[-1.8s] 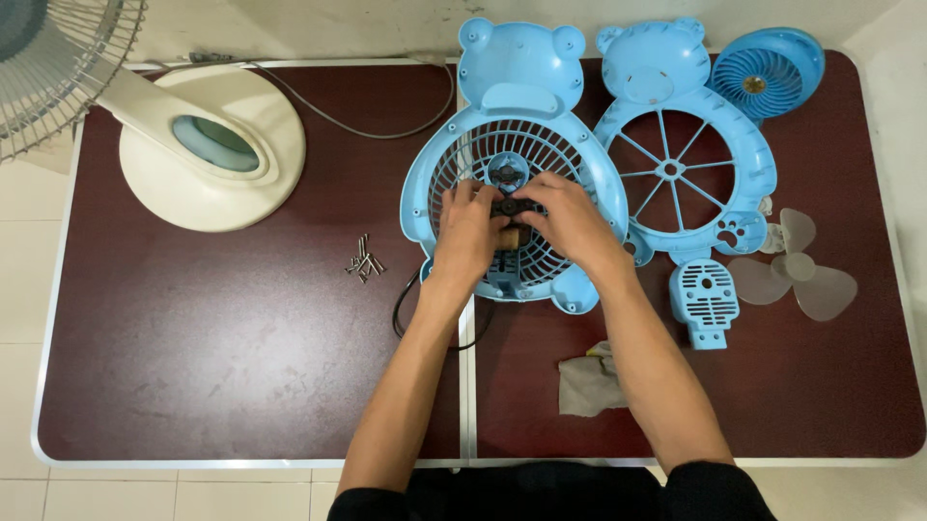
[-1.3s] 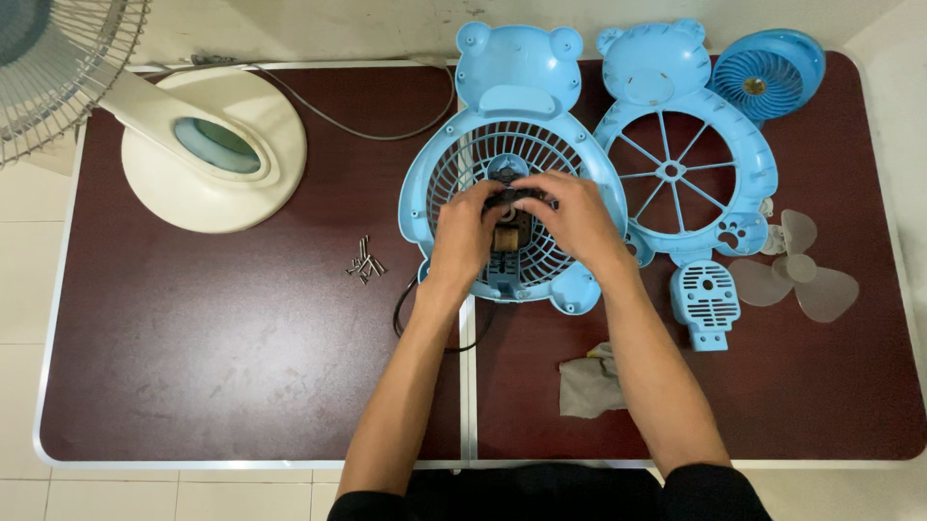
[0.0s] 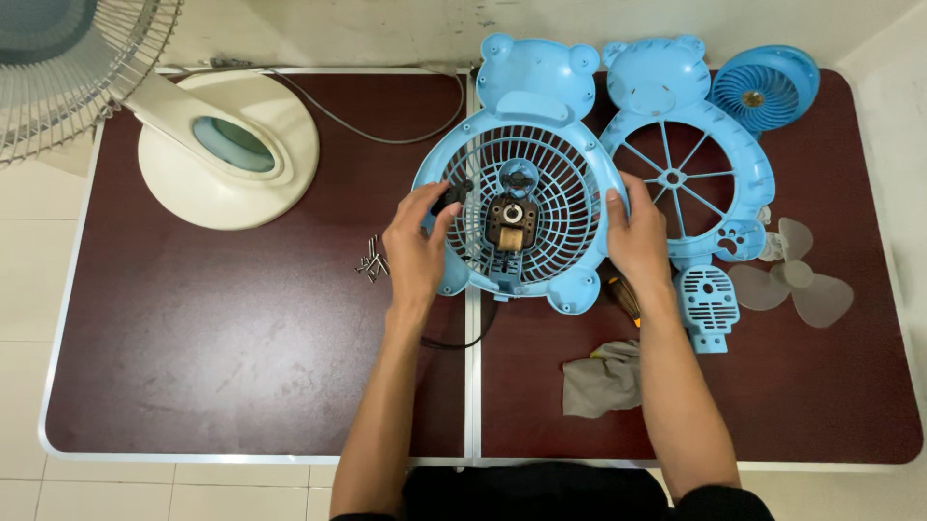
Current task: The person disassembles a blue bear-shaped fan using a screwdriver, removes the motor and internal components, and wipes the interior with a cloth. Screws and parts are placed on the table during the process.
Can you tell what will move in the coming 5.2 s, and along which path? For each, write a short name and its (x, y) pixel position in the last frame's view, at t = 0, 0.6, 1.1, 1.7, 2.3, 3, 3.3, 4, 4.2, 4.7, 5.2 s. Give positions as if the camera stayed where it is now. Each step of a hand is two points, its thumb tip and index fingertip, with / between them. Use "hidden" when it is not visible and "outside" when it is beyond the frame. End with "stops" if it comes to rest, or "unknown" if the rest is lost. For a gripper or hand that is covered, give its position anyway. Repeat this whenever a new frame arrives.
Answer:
blue bear-shaped fan housing with grille: (517, 185) (528, 183) (533, 183) stops
black plastic motor bracket: (453, 195) (475, 204) (477, 210) (395, 198) (404, 219) (405, 232) stops
left hand: (457, 209)/(443, 183) (484, 216)/(470, 192) (490, 218)/(476, 197) (403, 202)/(387, 187) (412, 224)/(398, 206) (517, 179)/(521, 168) (503, 192)/(517, 175) (508, 210)/(523, 188) (512, 202)/(521, 185) (521, 207)/(525, 194) (505, 215)/(525, 180)
right hand: (608, 194)/(610, 177) (627, 177)/(626, 156) (628, 182)/(633, 152) (596, 173)/(604, 153) (602, 161)/(605, 145) (562, 162)/(562, 146) (550, 178)/(550, 161) (546, 201)/(542, 177) (549, 197)/(546, 175) (546, 196)/(544, 180) (541, 195)/(541, 185)

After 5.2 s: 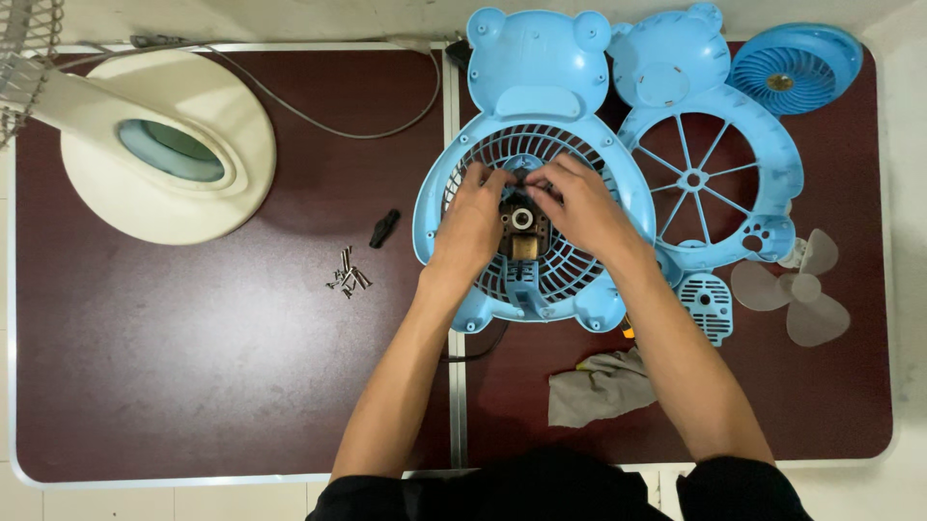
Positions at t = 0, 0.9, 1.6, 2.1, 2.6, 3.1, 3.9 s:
metal rotor with shaft: (521, 219) (518, 217) (519, 214) (528, 182) (530, 174) (515, 183) (391, 229)
left hand: (489, 215)/(510, 177) (497, 215)/(514, 175) (507, 206)/(523, 187) (502, 193)/(514, 176) (537, 198)/(523, 153) (522, 208)/(516, 160) (402, 241)/(381, 220)
right hand: (527, 194)/(528, 182) (524, 226)/(525, 214) (522, 226)/(528, 215) (534, 184)/(536, 174) (562, 167)/(562, 157) (553, 176)/(553, 146) (557, 164)/(552, 147)

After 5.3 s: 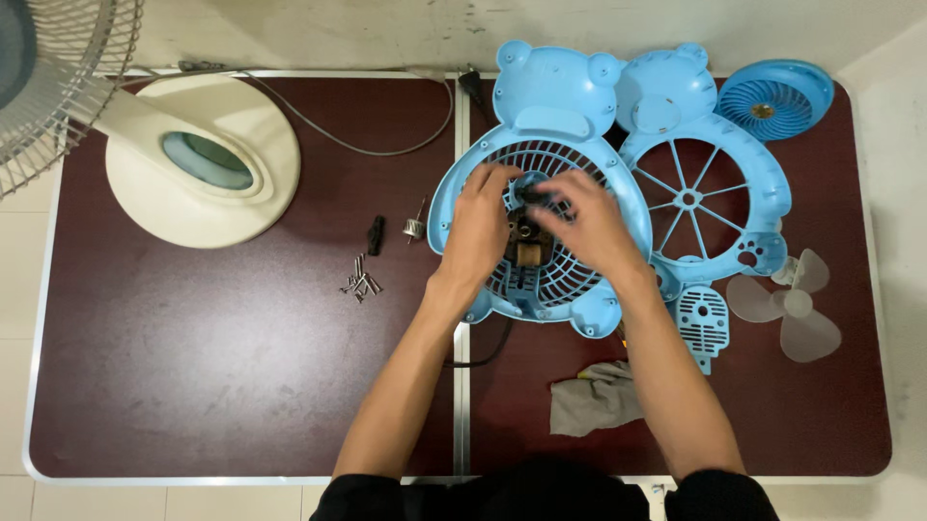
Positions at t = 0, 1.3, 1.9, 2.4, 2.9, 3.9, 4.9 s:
motor stator with copper coil: (529, 242) (530, 239) (571, 232) (581, 209) (578, 213) (569, 235) (566, 242)
black bracket with metal bearing: hidden hidden (523, 225) (530, 219) (530, 222) hidden (535, 188)
left hand: (492, 206)/(516, 169) (497, 222)/(520, 193) (508, 217)/(522, 201) (519, 233)/(525, 191) (509, 237)/(529, 221) (509, 224)/(520, 215) (533, 200)/(535, 169)
right hand: (534, 215)/(538, 187) (533, 239)/(531, 216) (581, 224)/(580, 201) (603, 201)/(604, 180) (594, 198)/(594, 182) (579, 216)/(568, 201) (569, 205)/(564, 179)

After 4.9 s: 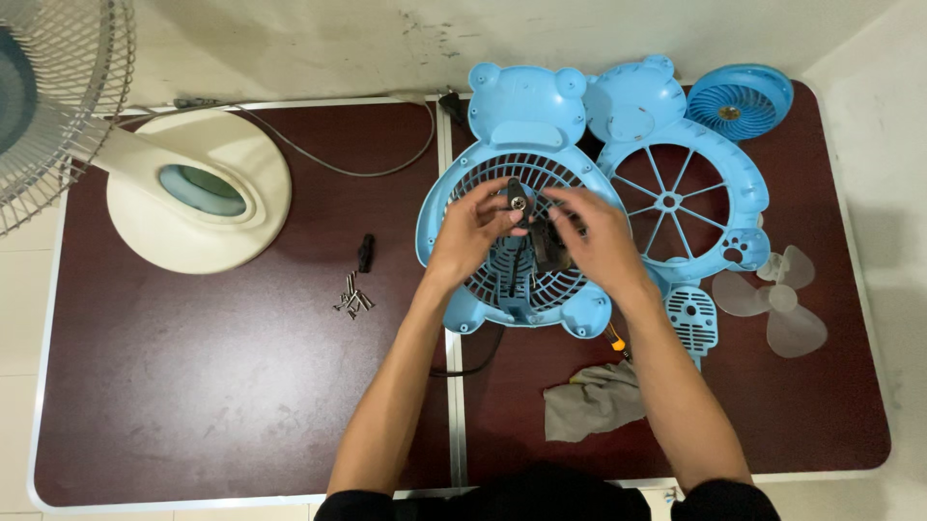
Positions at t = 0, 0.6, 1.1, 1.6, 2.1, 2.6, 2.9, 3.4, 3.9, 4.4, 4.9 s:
metal rotor with shaft: hidden hidden (439, 259) (439, 259) (439, 259) (439, 259) (439, 259) (430, 258) (404, 250) hidden hidden
black bracket with metal bearing: (519, 201) (409, 214) (392, 259) (396, 266) (395, 262) (393, 264) (386, 263) (373, 262) stops
left hand: (516, 213)/(517, 183) (411, 220)/(417, 195) (389, 260)/(388, 260) (391, 260)/(379, 266) (404, 274)/(397, 258) (394, 275)/(389, 255) (412, 268)/(393, 253) (443, 266)/(427, 244) (412, 259)/(397, 240) (456, 225)/(452, 206) (495, 242)/(504, 214)
right hand: (550, 215)/(544, 191) (538, 210)/(535, 188) (536, 211)/(533, 192) (566, 202)/(565, 179) (561, 206)/(560, 185) (560, 210)/(560, 187) (560, 210)/(558, 190) (483, 337)/(476, 291) (515, 341)/(503, 330) (513, 331)/(503, 308) (518, 205)/(508, 186)

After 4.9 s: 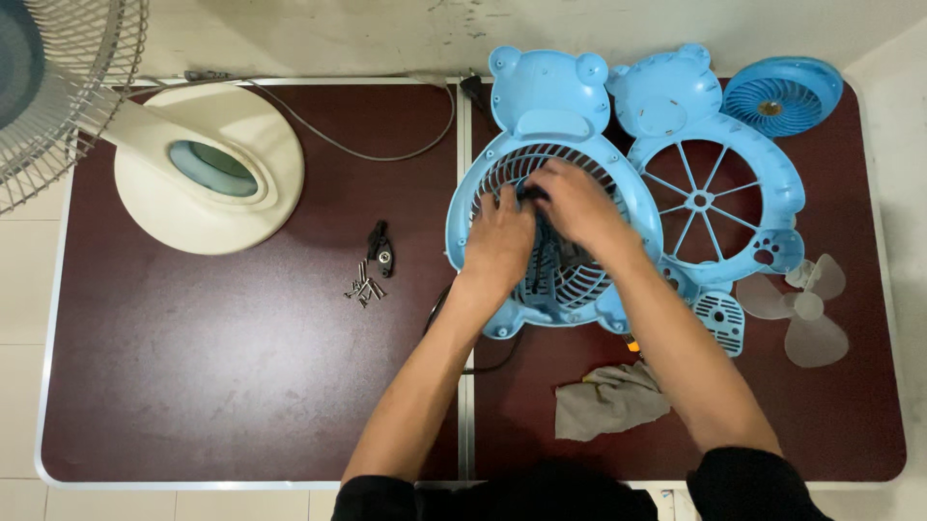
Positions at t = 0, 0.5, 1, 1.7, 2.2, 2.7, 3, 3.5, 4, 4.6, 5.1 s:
black plastic bearing cap: (533, 191) (535, 189) (558, 190) (546, 195) (546, 211) (551, 226) (560, 229) (544, 231) (490, 245) (393, 239) (382, 237)
left hand: (512, 240)/(524, 212) (504, 226)/(515, 198) (526, 186)/(534, 170) (536, 199)/(542, 182) (551, 229)/(557, 193) (554, 245)/(547, 209) (552, 251)/(553, 210) (541, 255)/(545, 218) (488, 247)/(494, 228) (404, 236)/(403, 229) (390, 222)/(386, 210)
right hand: (538, 203)/(528, 182) (538, 203)/(530, 181) (567, 196)/(561, 176) (557, 210)/(558, 183) (561, 216)/(564, 201) (571, 232)/(576, 221) (598, 222)/(586, 214) (565, 242)/(565, 228) (519, 249)/(516, 231) (522, 245)/(517, 229) (587, 224)/(592, 204)

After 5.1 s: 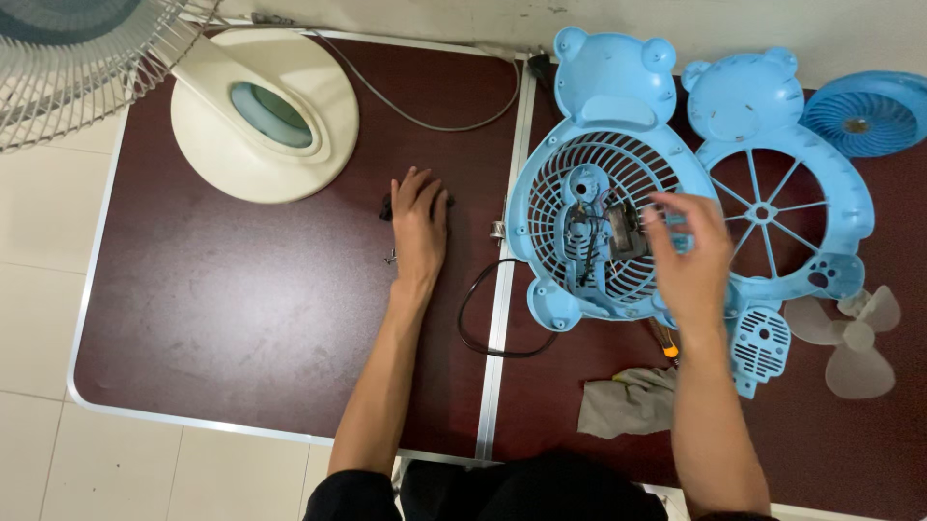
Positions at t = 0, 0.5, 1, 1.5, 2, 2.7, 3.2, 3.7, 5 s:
metal rotor with shaft: (497, 229) (498, 228) (500, 226) (502, 225) (455, 211) (449, 211) (452, 208) (484, 199) (484, 199)
left hand: (440, 191)/(437, 179) (508, 233)/(506, 209) (517, 219)/(509, 195) (507, 234)/(504, 215) (463, 217)/(448, 178) (454, 217)/(434, 183) (455, 218)/(443, 197) (479, 200)/(465, 175) (596, 242)/(605, 224)
right hand: (646, 216)/(655, 197) (694, 234)/(712, 209) (711, 228)/(731, 202) (704, 225)/(727, 200) (692, 226)/(726, 197) (687, 230)/(726, 198) (686, 231)/(723, 199) (688, 231)/(743, 193) (703, 251)/(735, 214)

